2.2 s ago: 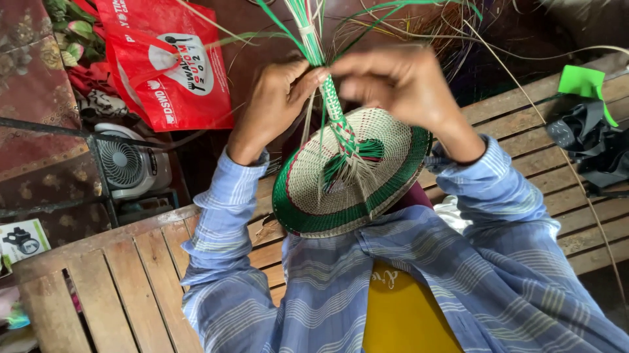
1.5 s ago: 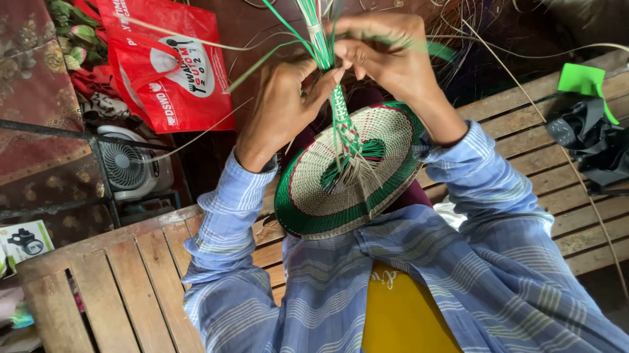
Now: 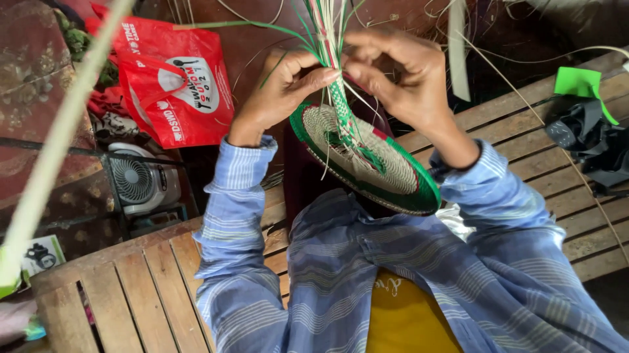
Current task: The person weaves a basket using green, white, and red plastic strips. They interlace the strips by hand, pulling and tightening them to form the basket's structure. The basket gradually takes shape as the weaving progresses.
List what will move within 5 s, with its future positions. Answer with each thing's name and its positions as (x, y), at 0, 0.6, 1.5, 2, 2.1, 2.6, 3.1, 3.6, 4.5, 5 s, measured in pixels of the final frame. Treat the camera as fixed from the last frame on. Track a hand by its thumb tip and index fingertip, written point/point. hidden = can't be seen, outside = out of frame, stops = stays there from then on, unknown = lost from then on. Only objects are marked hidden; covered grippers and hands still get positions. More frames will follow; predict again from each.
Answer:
green and white woven basket piece with strips: (356, 147) (345, 148) (339, 151) (333, 152) (333, 153) (326, 157) (332, 157) (328, 153) (349, 159) (344, 156)
left hand: (338, 75)/(340, 82) (314, 67)/(303, 91) (310, 77)/(292, 92) (287, 79)/(262, 108) (289, 78)/(261, 106) (288, 73)/(270, 103) (298, 91)/(295, 72) (292, 72)/(291, 70) (332, 90)/(306, 104) (307, 68)/(307, 92)
right hand: (348, 68)/(349, 37) (345, 36)/(340, 43) (308, 68)/(297, 59) (308, 110)/(303, 109) (324, 106)/(321, 117) (328, 59)/(305, 50) (302, 88)/(294, 65) (305, 106)/(299, 90) (304, 50)/(331, 55) (316, 121)/(315, 123)

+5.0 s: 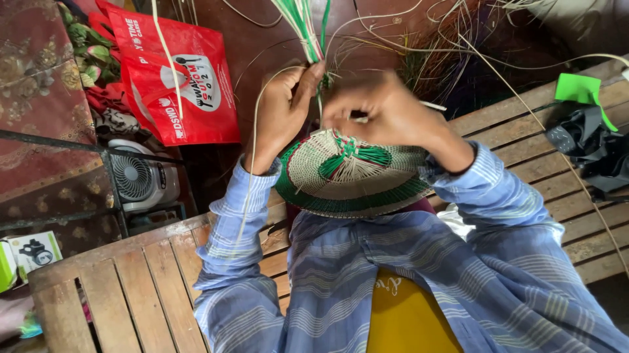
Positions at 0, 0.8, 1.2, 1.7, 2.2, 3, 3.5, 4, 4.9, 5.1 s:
green and white woven basket piece with strips: (352, 159) (353, 146) (351, 145) (350, 148) (340, 150) (332, 156) (349, 160) (342, 165) (350, 158) (350, 159)
left hand: (318, 70)/(316, 94) (337, 69)/(307, 89) (326, 66)/(325, 80) (328, 70)/(336, 56) (299, 74)/(297, 94) (309, 70)/(319, 59) (330, 90)/(330, 65) (309, 71)/(301, 89) (324, 91)/(331, 73) (317, 92)/(325, 70)
right hand: (324, 123)/(324, 125) (390, 71)/(344, 74) (333, 97)/(347, 82) (345, 34)/(356, 52) (319, 126)/(318, 123) (345, 64)/(352, 69) (331, 67)/(325, 44) (313, 112)/(320, 118) (342, 65)/(327, 71) (337, 53)/(344, 51)

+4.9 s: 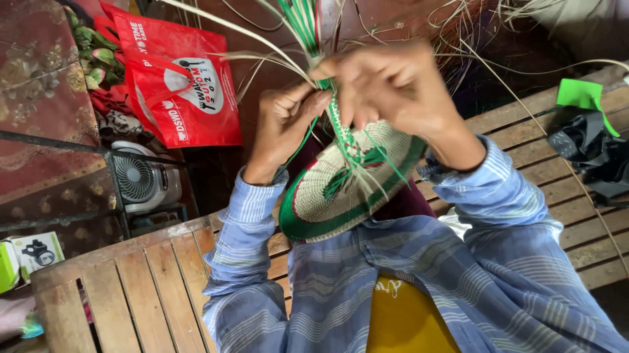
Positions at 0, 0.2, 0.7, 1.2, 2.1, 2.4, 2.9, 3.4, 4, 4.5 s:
green and white woven basket piece with strips: (354, 165) (353, 165) (351, 166) (353, 163) (359, 154) (362, 154) (361, 152) (355, 156) (343, 163) (337, 160)
left hand: (328, 98)/(335, 80) (321, 98)/(329, 77) (325, 80)/(305, 96) (334, 80)/(309, 97) (347, 69)/(356, 68) (353, 83)/(361, 69) (347, 82)/(322, 91) (330, 86)/(337, 78) (315, 94)/(321, 87) (306, 92)/(280, 113)
right hand: (347, 74)/(331, 79) (342, 61)/(349, 59) (323, 137)/(329, 130) (360, 60)/(345, 68) (371, 86)/(366, 76) (368, 96)/(372, 100) (363, 80)/(355, 79) (327, 72)/(324, 64) (344, 33)/(348, 52) (323, 101)/(314, 115)

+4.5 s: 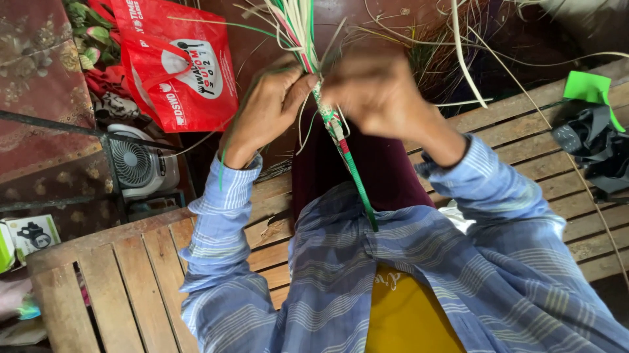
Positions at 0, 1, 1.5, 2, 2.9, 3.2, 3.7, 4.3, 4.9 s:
green and white woven basket piece with strips: (346, 152) (353, 169) (359, 157) (362, 156) (367, 157) (368, 161) (360, 161) (364, 160) (356, 150)
left hand: (316, 79)/(287, 100) (333, 73)/(336, 41) (338, 80)/(305, 66) (337, 80)/(318, 66) (354, 91)/(360, 81) (359, 91)/(336, 78) (348, 144)/(305, 48) (334, 59)/(276, 12) (325, 64)/(313, 36)
right hand: (334, 88)/(324, 104) (371, 133)/(341, 144) (344, 11)/(350, 44) (401, 9)/(382, 2) (367, 39)/(337, 43) (344, 63)/(359, 72) (335, 89)/(343, 90) (339, 98)/(339, 95) (376, 71)/(370, 80)

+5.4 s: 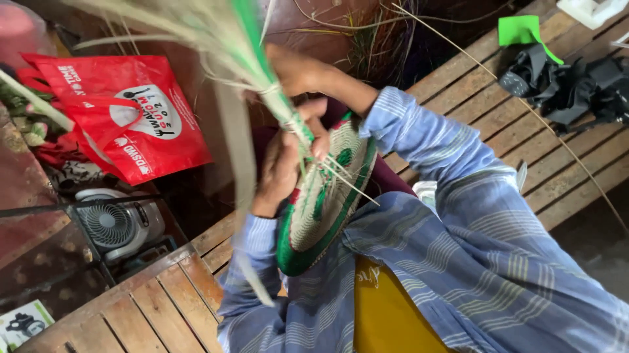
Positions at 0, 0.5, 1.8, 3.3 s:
green and white woven basket piece with strips: (322, 176) (309, 176) (308, 169) (297, 171)
left hand: (291, 137)/(323, 105) (268, 117)/(276, 114) (275, 105)/(273, 85) (206, 185)/(220, 165)
right hand: (249, 96)/(249, 97) (239, 124)/(228, 105) (279, 64)/(280, 80) (262, 120)/(247, 99)

